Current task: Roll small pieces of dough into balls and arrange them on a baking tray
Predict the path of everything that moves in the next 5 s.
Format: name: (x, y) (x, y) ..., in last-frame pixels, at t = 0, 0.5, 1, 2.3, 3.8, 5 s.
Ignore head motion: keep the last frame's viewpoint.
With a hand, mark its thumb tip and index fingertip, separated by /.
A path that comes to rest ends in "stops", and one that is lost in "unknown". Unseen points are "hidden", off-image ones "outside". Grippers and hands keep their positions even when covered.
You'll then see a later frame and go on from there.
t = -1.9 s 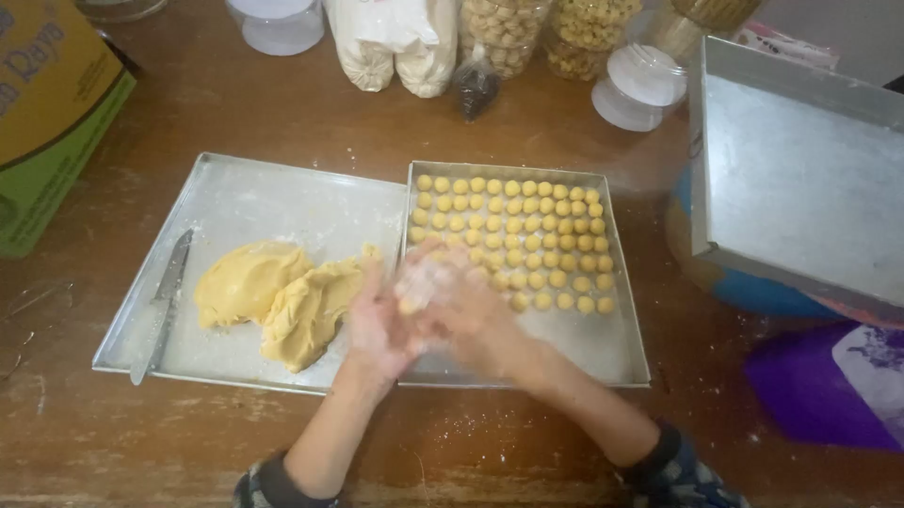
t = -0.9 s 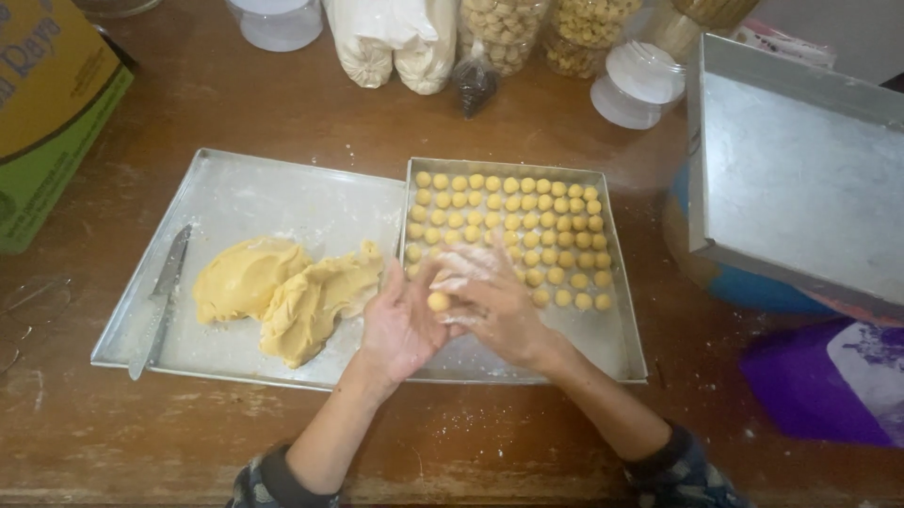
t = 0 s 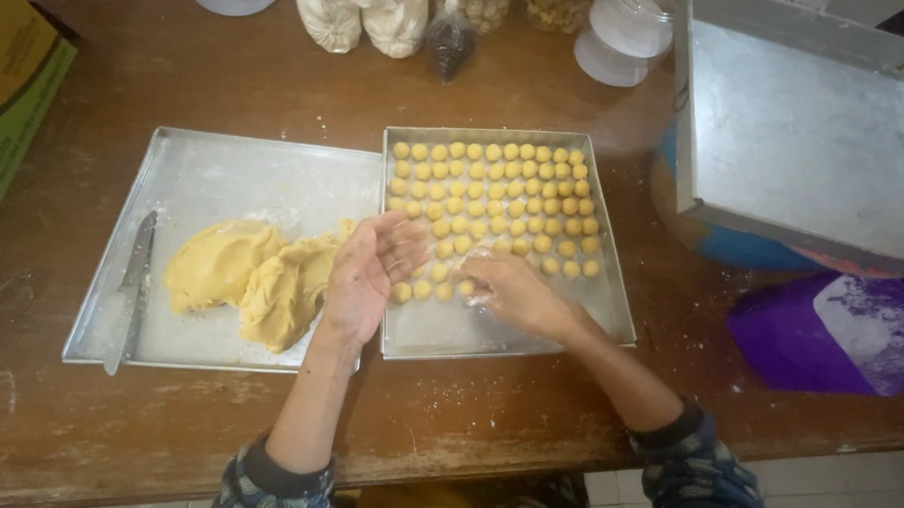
small yellow dough ball: hidden hidden hidden (295, 226) (414, 264) (423, 252)
left hand: (368, 228)/(402, 213) (372, 231)/(401, 215) (373, 231)/(402, 214) (404, 248)/(411, 224) (404, 243)/(419, 251) (411, 256)/(422, 221)
right hand: (474, 300)/(472, 286) (469, 305)/(469, 295) (491, 294)/(472, 295) (315, 235)/(281, 222) (412, 278)/(415, 246) (418, 263)/(420, 244)

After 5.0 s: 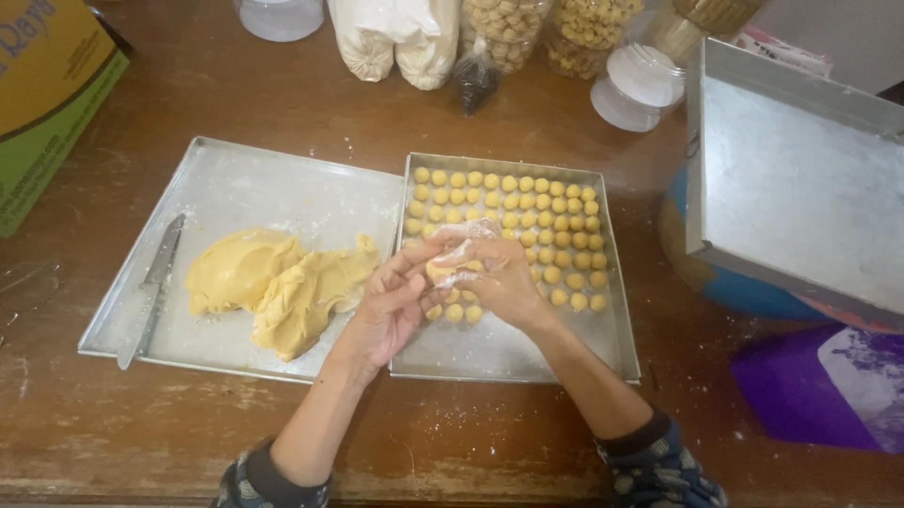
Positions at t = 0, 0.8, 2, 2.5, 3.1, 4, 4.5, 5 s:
small yellow dough ball: (439, 271) (439, 276) hidden hidden hidden hidden (407, 296) (448, 288)
left hand: (428, 273)/(441, 241) (420, 267)/(445, 265) (412, 277)/(415, 261) (407, 266)/(412, 248) (324, 250)/(394, 215) (329, 243)/(395, 212) (360, 245)/(429, 225) (434, 263)/(470, 267)
right hand: (434, 281)/(437, 264) (434, 286)/(440, 263) (313, 261)/(294, 249) (314, 304)/(286, 284) (394, 363)/(388, 289) (412, 358)/(409, 313) (413, 329)/(399, 290) (431, 308)/(441, 270)

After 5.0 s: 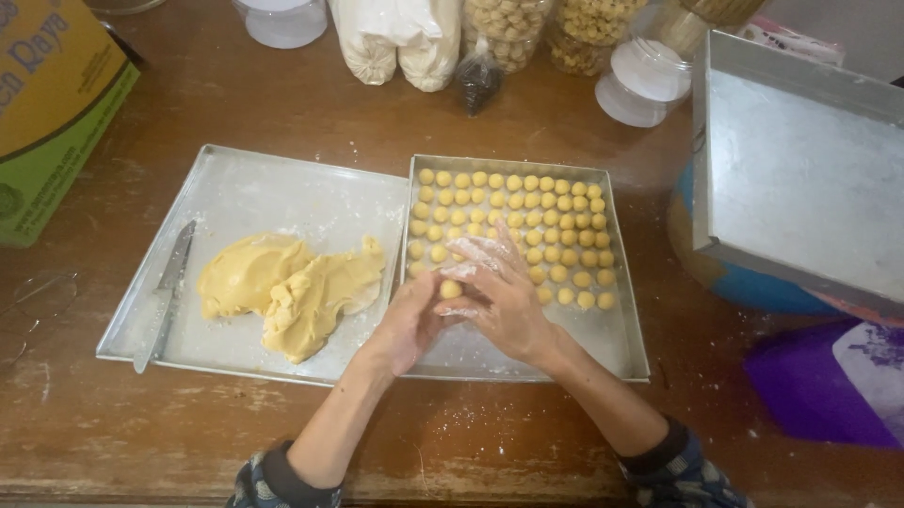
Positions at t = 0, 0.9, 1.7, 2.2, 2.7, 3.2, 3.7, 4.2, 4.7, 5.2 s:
small yellow dough ball: (449, 289) (506, 313) (506, 316) (497, 325) stops
small yellow dough ball: hidden hidden hidden hidden hidden hidden (334, 230) (418, 253) (428, 263) (426, 261)
left hand: (436, 264)/(473, 268) (389, 250)/(434, 236) (390, 254)/(430, 237) (401, 255)/(430, 242) (396, 261)/(412, 237) (404, 249)/(418, 232) (405, 258)/(413, 239) (419, 257)/(437, 238) stops
right hand: (434, 310)/(442, 271) (501, 325)/(503, 306) (512, 326)/(509, 318) (477, 303)/(460, 292) (317, 297)/(295, 279) (306, 292)/(284, 283) (350, 239)/(318, 215) (424, 271)/(435, 266) (434, 275)/(434, 265) (436, 273)/(436, 263)

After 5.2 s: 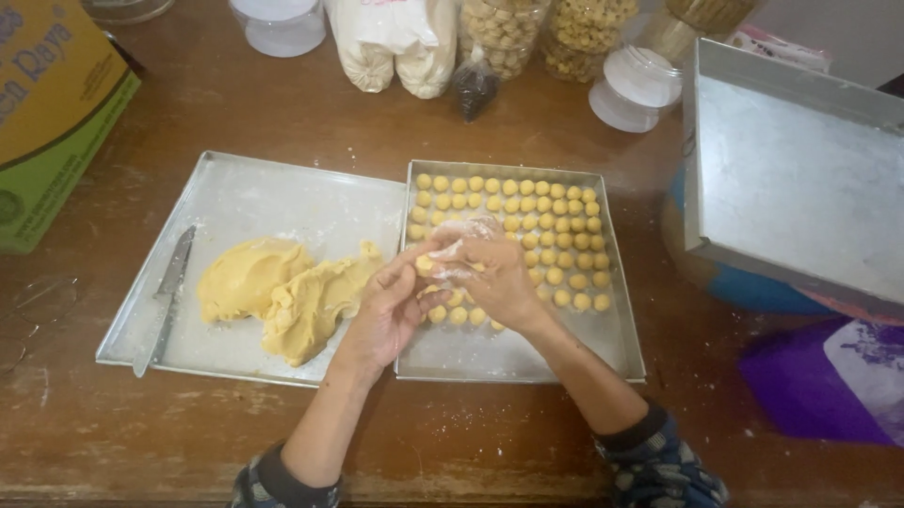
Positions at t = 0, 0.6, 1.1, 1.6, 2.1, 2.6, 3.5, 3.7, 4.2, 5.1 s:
small yellow dough ball: (425, 264) (427, 275) (430, 278) (434, 272) (442, 253) (420, 279) hidden hidden hidden (435, 280)
left hand: (415, 264)/(436, 241) (411, 266)/(428, 260) (413, 269)/(432, 266) (407, 261)/(430, 260) (422, 265)/(431, 250) (414, 269)/(422, 259) (312, 249)/(383, 209) (348, 234)/(426, 221) (332, 244)/(399, 216) (425, 268)/(450, 268)
right hand: (435, 275)/(435, 265) (420, 302)/(420, 269) (421, 298)/(420, 269) (426, 287)/(425, 269) (429, 274)/(434, 243) (269, 309)/(266, 303) (397, 347)/(372, 316) (388, 337)/(378, 328) (391, 355)/(385, 306) (424, 300)/(429, 264)

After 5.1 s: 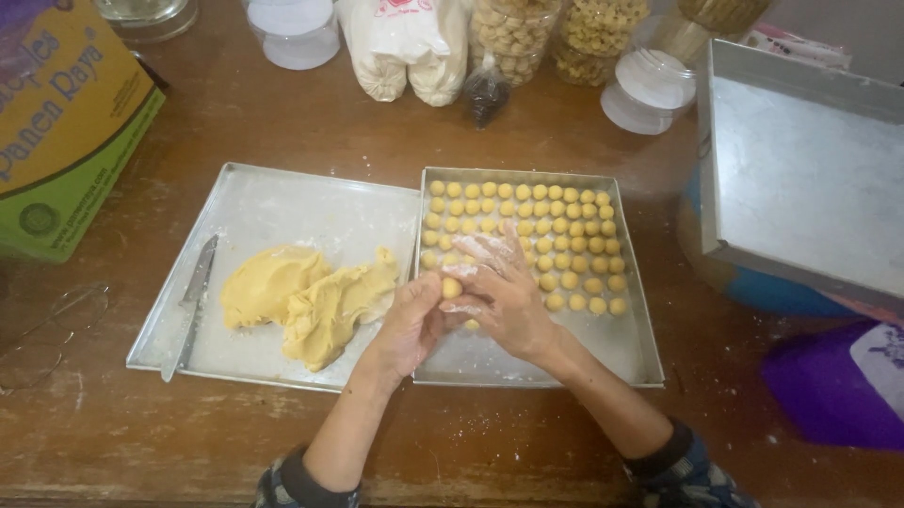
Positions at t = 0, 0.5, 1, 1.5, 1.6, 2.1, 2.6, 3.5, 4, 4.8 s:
small yellow dough ball: (451, 288) (438, 304) (445, 295) (452, 287) (453, 289) (543, 293) (538, 321) (539, 322) hidden hidden
left hand: (440, 275)/(465, 275) (390, 266)/(452, 250) (370, 249)/(432, 226) (439, 277)/(463, 271) (440, 272)/(470, 273) (415, 263)/(457, 250) (410, 265)/(448, 251) (411, 262)/(446, 250) (422, 261)/(444, 248) (430, 272)/(442, 250)
right hand: (440, 308)/(445, 272) (417, 324)/(430, 301) (421, 368)/(393, 353) (445, 310)/(444, 272) (445, 310)/(445, 276) (536, 314)/(543, 287) (543, 338)/(543, 326) (551, 318)/(544, 313) (357, 290)/(337, 266) (341, 303)/(309, 293)

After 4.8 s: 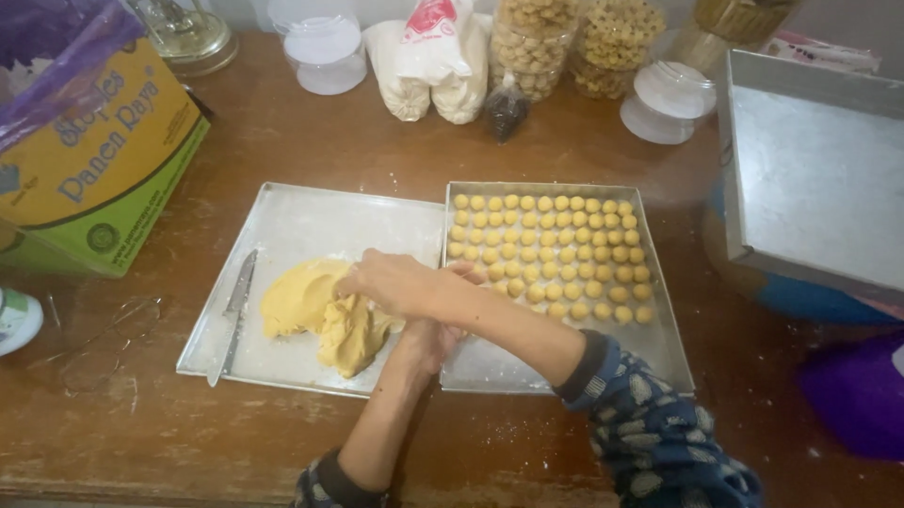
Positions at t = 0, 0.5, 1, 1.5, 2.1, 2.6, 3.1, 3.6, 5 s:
small yellow dough piece: hidden (376, 247) (484, 284) (476, 289) (475, 285) (468, 290) (473, 290) (481, 289) hidden
left hand: (458, 280)/(469, 259) (461, 287)/(465, 262) (481, 289)/(485, 265) (473, 291)/(473, 274) (466, 284)/(473, 279) (468, 283)/(482, 281) (462, 284)/(478, 285) (449, 272)/(494, 273) (454, 277)/(462, 269)
right hand: (373, 311)/(343, 302) (387, 273)/(365, 246) (487, 302)/(490, 282) (485, 307)/(482, 294) (483, 294)/(483, 277) (474, 309)/(467, 267) (476, 301)/(470, 281) (483, 300)/(487, 283) (382, 295)/(378, 275)

